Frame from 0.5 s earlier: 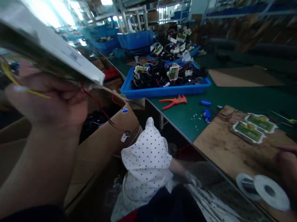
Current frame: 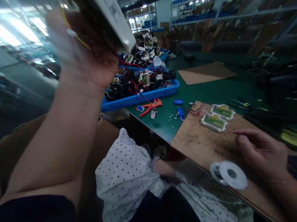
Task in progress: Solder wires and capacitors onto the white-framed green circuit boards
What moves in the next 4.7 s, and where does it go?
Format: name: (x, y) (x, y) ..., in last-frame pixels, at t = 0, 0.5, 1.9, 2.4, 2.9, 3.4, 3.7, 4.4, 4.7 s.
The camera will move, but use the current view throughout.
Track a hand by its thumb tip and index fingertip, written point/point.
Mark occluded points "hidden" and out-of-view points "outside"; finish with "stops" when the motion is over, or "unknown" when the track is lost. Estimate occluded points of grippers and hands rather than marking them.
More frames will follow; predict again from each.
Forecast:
white-framed green circuit board with wires: hidden hidden (199, 137) (193, 133) (192, 137) (194, 135) (196, 135) (197, 136) (198, 136)
right hand: (237, 138)/(234, 133) (228, 139)/(225, 134) (206, 134)/(200, 132) (198, 132)/(196, 130) (196, 133)/(197, 134) (198, 130)/(198, 131) stops

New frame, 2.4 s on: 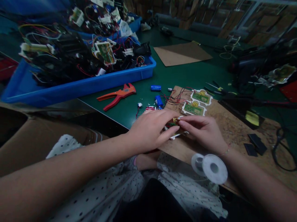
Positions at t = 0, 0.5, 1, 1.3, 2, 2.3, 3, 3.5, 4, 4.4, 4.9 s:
white-framed green circuit board with wires: (174, 127) (172, 133) (175, 131) (177, 130) (178, 132) (179, 132) (178, 131) (178, 130) (175, 131) stops
red-orange wire stripper: (118, 95) (118, 95) (118, 95) (118, 95) (118, 95) (118, 95) (118, 95) (118, 95) (121, 94) (117, 88) (157, 131)
left hand: (178, 128)/(179, 120) (166, 112)/(164, 113) (168, 127)/(173, 111) (174, 128)/(177, 113) (174, 136)/(180, 116) (175, 137)/(181, 118) (175, 137)/(182, 114) (168, 127)/(172, 103) (111, 111)/(109, 94) (113, 102)/(110, 98) (148, 174)/(163, 161)

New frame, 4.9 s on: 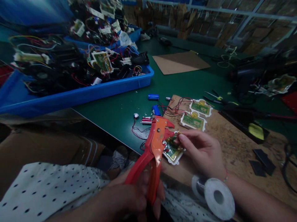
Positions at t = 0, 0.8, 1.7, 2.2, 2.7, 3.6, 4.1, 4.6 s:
white-framed green circuit board with wires: (173, 149) (173, 151) (173, 152) (173, 148) (179, 145) stops
red-orange wire stripper: (152, 151) (156, 152) (156, 154) (118, 126) (108, 119) (96, 111) stops
small blue capacitor: (136, 116) (136, 116) (136, 116) (136, 116) (136, 116) (130, 119) (126, 122) (142, 127)
left hand: (139, 210)/(159, 190) (148, 204)/(158, 178) (153, 194)/(158, 194) (128, 155)/(137, 140) unknown
right hand: (179, 139)/(179, 136) (179, 143)/(178, 137) (179, 143)/(178, 140) (182, 136)/(182, 137) (198, 135)/(206, 110) (206, 134)/(233, 93) (152, 134)/(145, 116) (146, 140)/(142, 131)

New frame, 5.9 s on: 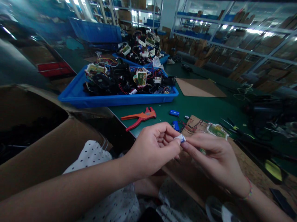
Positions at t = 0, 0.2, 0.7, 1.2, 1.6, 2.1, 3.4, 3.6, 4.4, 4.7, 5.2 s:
small blue capacitor: (181, 139) (181, 140) (183, 140) (182, 141) (181, 140) (182, 142) (185, 148) (184, 149) (189, 150) (185, 147) (184, 146)
left hand: (183, 141)/(182, 139) (183, 143)/(182, 140) (187, 139)/(181, 141) (181, 145)/(182, 141) (189, 140)/(181, 142) (183, 143)/(182, 143) (186, 141)/(180, 148) (185, 146)/(181, 147) (182, 146)/(183, 148) (181, 141)/(181, 147) (182, 144)/(182, 145)
right hand: (184, 148)/(176, 148) (183, 148)/(176, 149) (185, 148)/(177, 149) (185, 146)/(176, 145) (185, 148)/(175, 145) (185, 148)/(176, 146) (192, 149)/(180, 143) (191, 151)/(179, 145) (197, 153)/(189, 145) (195, 152)/(185, 141) (187, 150)/(184, 133)

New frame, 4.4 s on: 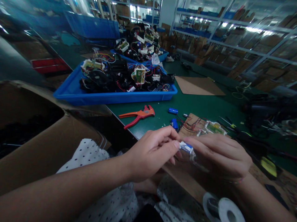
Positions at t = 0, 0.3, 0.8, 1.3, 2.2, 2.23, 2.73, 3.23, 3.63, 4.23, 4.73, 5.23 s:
small blue capacitor: (187, 147) (182, 144) (182, 142) (181, 141) (180, 143) (180, 143) (180, 143) (181, 143) (182, 141) (183, 138) stops
left hand: (180, 143)/(181, 145) (179, 138)/(179, 144) (180, 141)/(180, 143) (178, 132)/(180, 138) (182, 144)/(178, 144) (182, 144)/(178, 144) (179, 140)/(180, 146) (180, 139)/(179, 145) (179, 142)/(178, 146) (179, 142)/(178, 146) (182, 144)/(179, 146) (179, 143)/(178, 147)
right hand: (195, 150)/(187, 142) (193, 149)/(183, 139) (185, 147)/(182, 130) (191, 146)/(185, 141) (194, 152)/(186, 147) (194, 153)/(186, 147) (197, 155)/(186, 147) (198, 154)/(188, 148) (192, 150)/(185, 145) (186, 147)/(185, 141) (184, 145)/(186, 140) (182, 143)/(184, 140)

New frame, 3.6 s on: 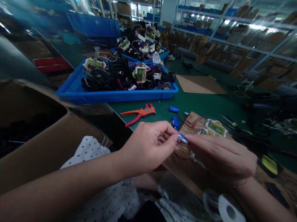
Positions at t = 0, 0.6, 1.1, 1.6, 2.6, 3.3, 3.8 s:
small blue capacitor: (183, 139) (184, 136) (185, 136) (184, 135) (190, 127) (152, 143) (152, 143)
left hand: (180, 138)/(179, 142) (180, 138)/(179, 143) (183, 141)/(180, 143) (180, 139)/(179, 143) (165, 122)/(159, 134) (161, 118)/(159, 116) (167, 130)/(167, 123)
right hand: (193, 147)/(186, 141) (187, 144)/(186, 137) (185, 142)/(187, 137) (183, 140)/(185, 137) (191, 126)/(184, 136) (209, 122)/(208, 112) (211, 121)/(210, 113)

